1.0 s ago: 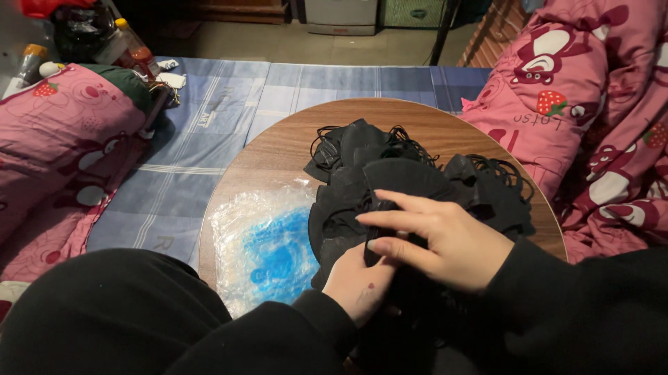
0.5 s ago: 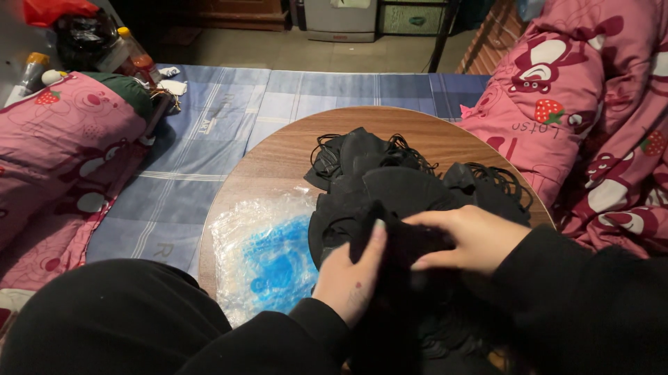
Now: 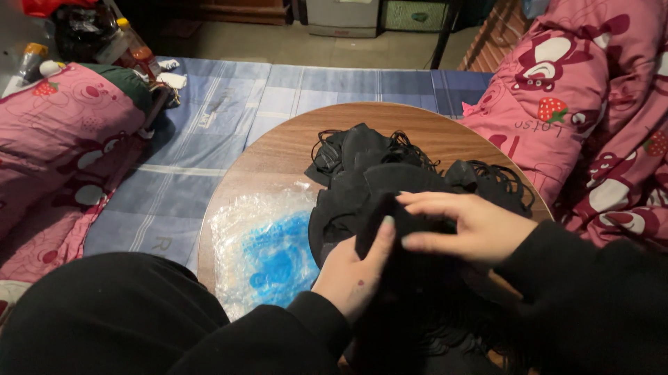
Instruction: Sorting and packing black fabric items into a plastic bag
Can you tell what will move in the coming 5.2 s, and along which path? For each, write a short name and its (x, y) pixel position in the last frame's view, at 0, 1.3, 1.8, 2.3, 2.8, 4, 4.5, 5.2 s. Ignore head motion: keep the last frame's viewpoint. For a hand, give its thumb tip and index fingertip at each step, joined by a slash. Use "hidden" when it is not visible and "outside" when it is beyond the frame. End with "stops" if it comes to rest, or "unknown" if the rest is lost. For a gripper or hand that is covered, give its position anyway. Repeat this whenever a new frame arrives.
stack of black fabric masks: (402, 240) (420, 206) (406, 225) (397, 226) (407, 213) (428, 201) (432, 215) (407, 264)
clear plastic bag with blue print: (266, 253) (277, 252) (299, 181) (351, 212) (350, 209) (388, 220) (349, 193) (388, 219)
left hand: (388, 231)/(390, 251) (253, 227)/(238, 237) (251, 168)/(266, 185) (325, 199)/(322, 208) (302, 214)/(299, 224) (359, 213)/(377, 250) (280, 178)/(298, 166) (375, 233)/(380, 244)
right hand: (419, 246)/(397, 213) (435, 197)/(435, 196) (431, 199)/(414, 198) (414, 199)/(410, 206) (426, 191)/(433, 205) (449, 174)/(439, 180) (445, 196)/(447, 197) (413, 259)/(392, 234)

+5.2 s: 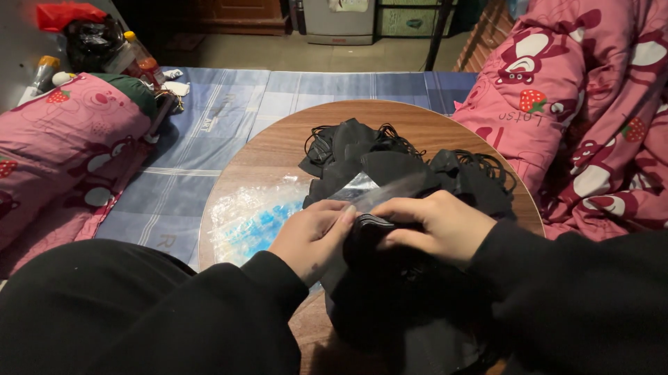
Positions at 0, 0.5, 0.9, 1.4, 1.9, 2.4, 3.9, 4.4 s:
stack of black fabric masks: (384, 245) (385, 237) (404, 238) (412, 250) (405, 248) (394, 247) (390, 209) (377, 201)
clear plastic bag with blue print: (360, 198) (343, 182) (358, 166) (373, 188) (405, 220) (415, 232) (383, 198) (371, 196)
left hand: (352, 216)/(360, 228) (359, 212)/(370, 179) (383, 228)/(392, 195) (393, 240)/(405, 204) (378, 223)/(382, 205) (373, 217)/(371, 231) (383, 201)/(379, 214) (311, 177)/(330, 192)
right hand: (390, 240)/(370, 217) (388, 213)/(387, 204) (401, 180)/(404, 188) (392, 205)/(382, 199) (385, 210)/(389, 200) (386, 234)/(388, 222) (453, 137)/(444, 162) (415, 200)/(414, 206)

